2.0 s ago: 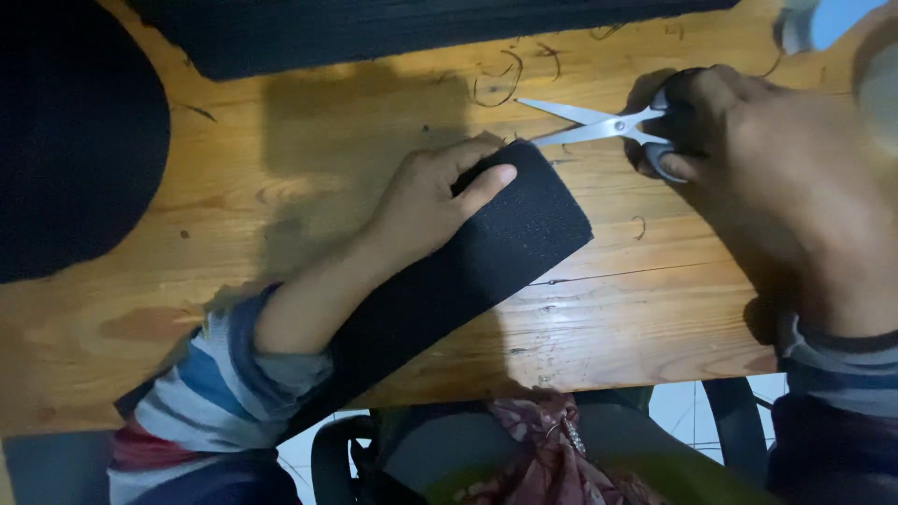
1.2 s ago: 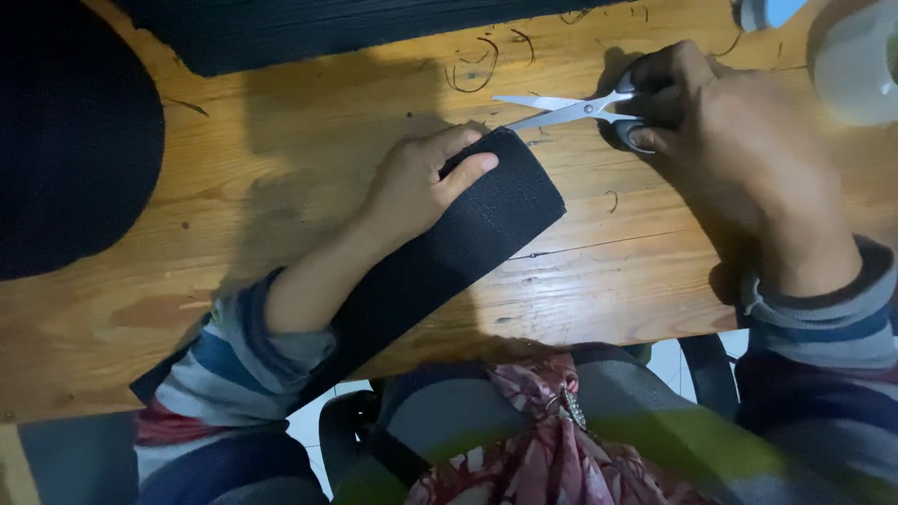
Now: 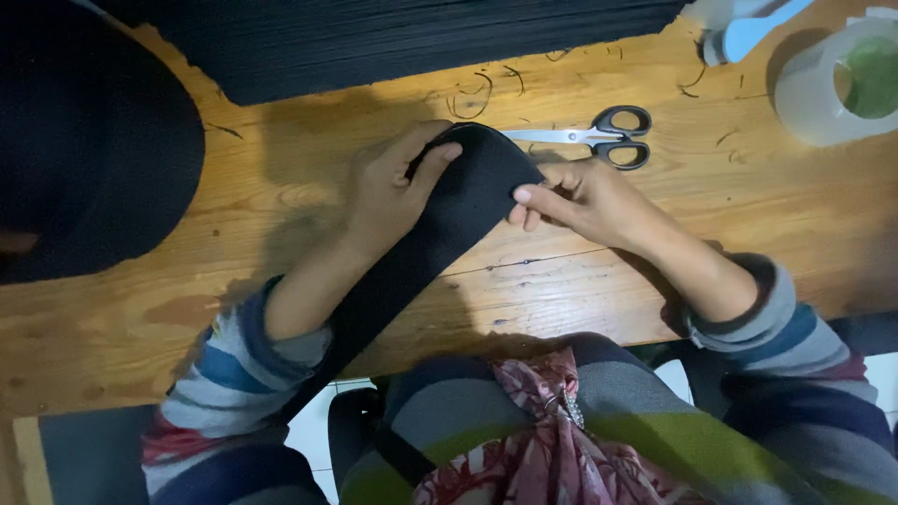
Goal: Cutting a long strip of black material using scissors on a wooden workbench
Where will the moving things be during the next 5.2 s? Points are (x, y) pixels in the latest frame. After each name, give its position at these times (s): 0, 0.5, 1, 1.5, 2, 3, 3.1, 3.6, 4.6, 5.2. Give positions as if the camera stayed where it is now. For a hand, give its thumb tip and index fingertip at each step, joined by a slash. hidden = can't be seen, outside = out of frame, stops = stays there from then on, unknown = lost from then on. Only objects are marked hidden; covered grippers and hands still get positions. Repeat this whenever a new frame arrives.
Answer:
left hand: (448, 142)/(459, 129) (446, 132)/(452, 117) (436, 153)/(436, 168) (435, 153)/(432, 178) (434, 155)/(439, 163) (432, 156)/(444, 149) (435, 150)/(445, 136) (449, 161)/(448, 136) (450, 170)/(440, 149) (446, 159)/(437, 142)
right hand: (512, 194)/(519, 214) (515, 174)/(526, 206) (510, 180)/(515, 216) (505, 177)/(510, 218) (507, 179)/(513, 218) (510, 177)/(518, 216) stops

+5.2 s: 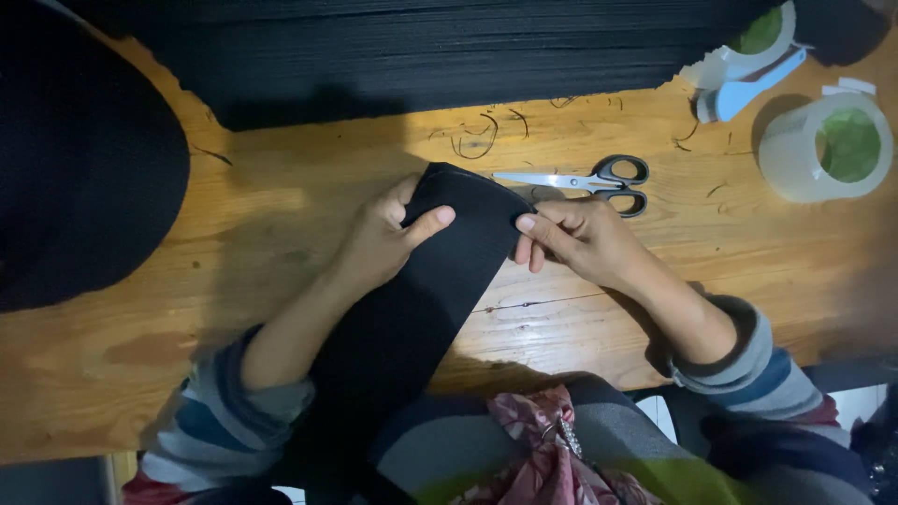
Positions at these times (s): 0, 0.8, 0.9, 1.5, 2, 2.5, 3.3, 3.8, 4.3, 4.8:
black-handled scissors: (575, 182) (571, 180) (575, 179) (580, 178) (580, 176) (580, 176) (605, 165) (603, 152) (566, 166) (542, 209)
long black material strip: (389, 337) (386, 330) (387, 328) (383, 323) (384, 321) (389, 323) (391, 323) (386, 321) (380, 328) (371, 329)
left hand: (453, 205)/(443, 184) (440, 196)/(424, 190) (430, 200)/(427, 178) (418, 196)/(415, 188) (432, 188)/(422, 188) (436, 195)/(433, 185) (427, 199)/(434, 178) (426, 194)/(430, 172) (420, 195)/(425, 173) (421, 193)/(408, 168)
right hand: (518, 221)/(517, 257) (580, 181)/(590, 178) (600, 185)/(610, 172) (620, 189)/(622, 159) (491, 211)/(499, 240) (498, 206)/(508, 244) (629, 187)/(621, 161) (649, 189)/(665, 144) (605, 201)/(605, 171) (554, 285)/(564, 249)

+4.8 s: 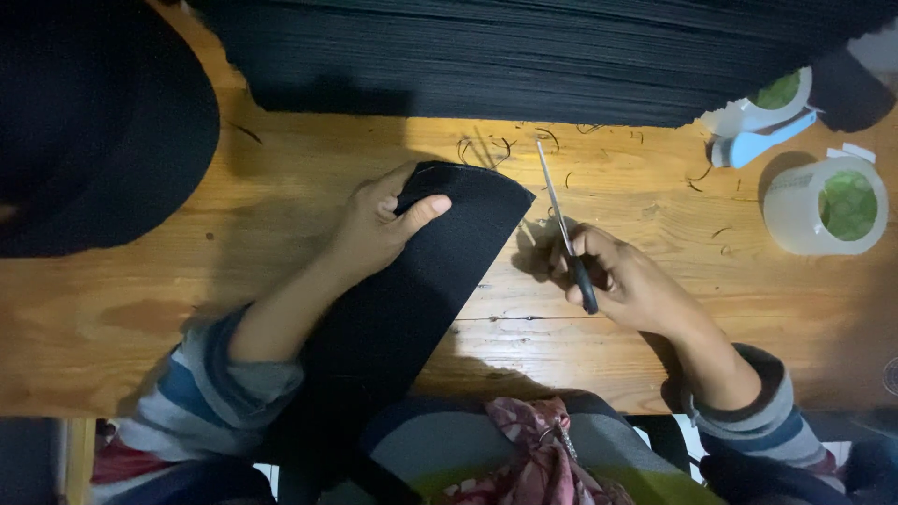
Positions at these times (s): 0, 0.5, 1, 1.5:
black-handled scissors: (561, 227) (549, 240) stops
right hand: (563, 303)/(575, 269) (555, 317)/(566, 276) (551, 306)/(555, 285) (556, 303)/(562, 289)

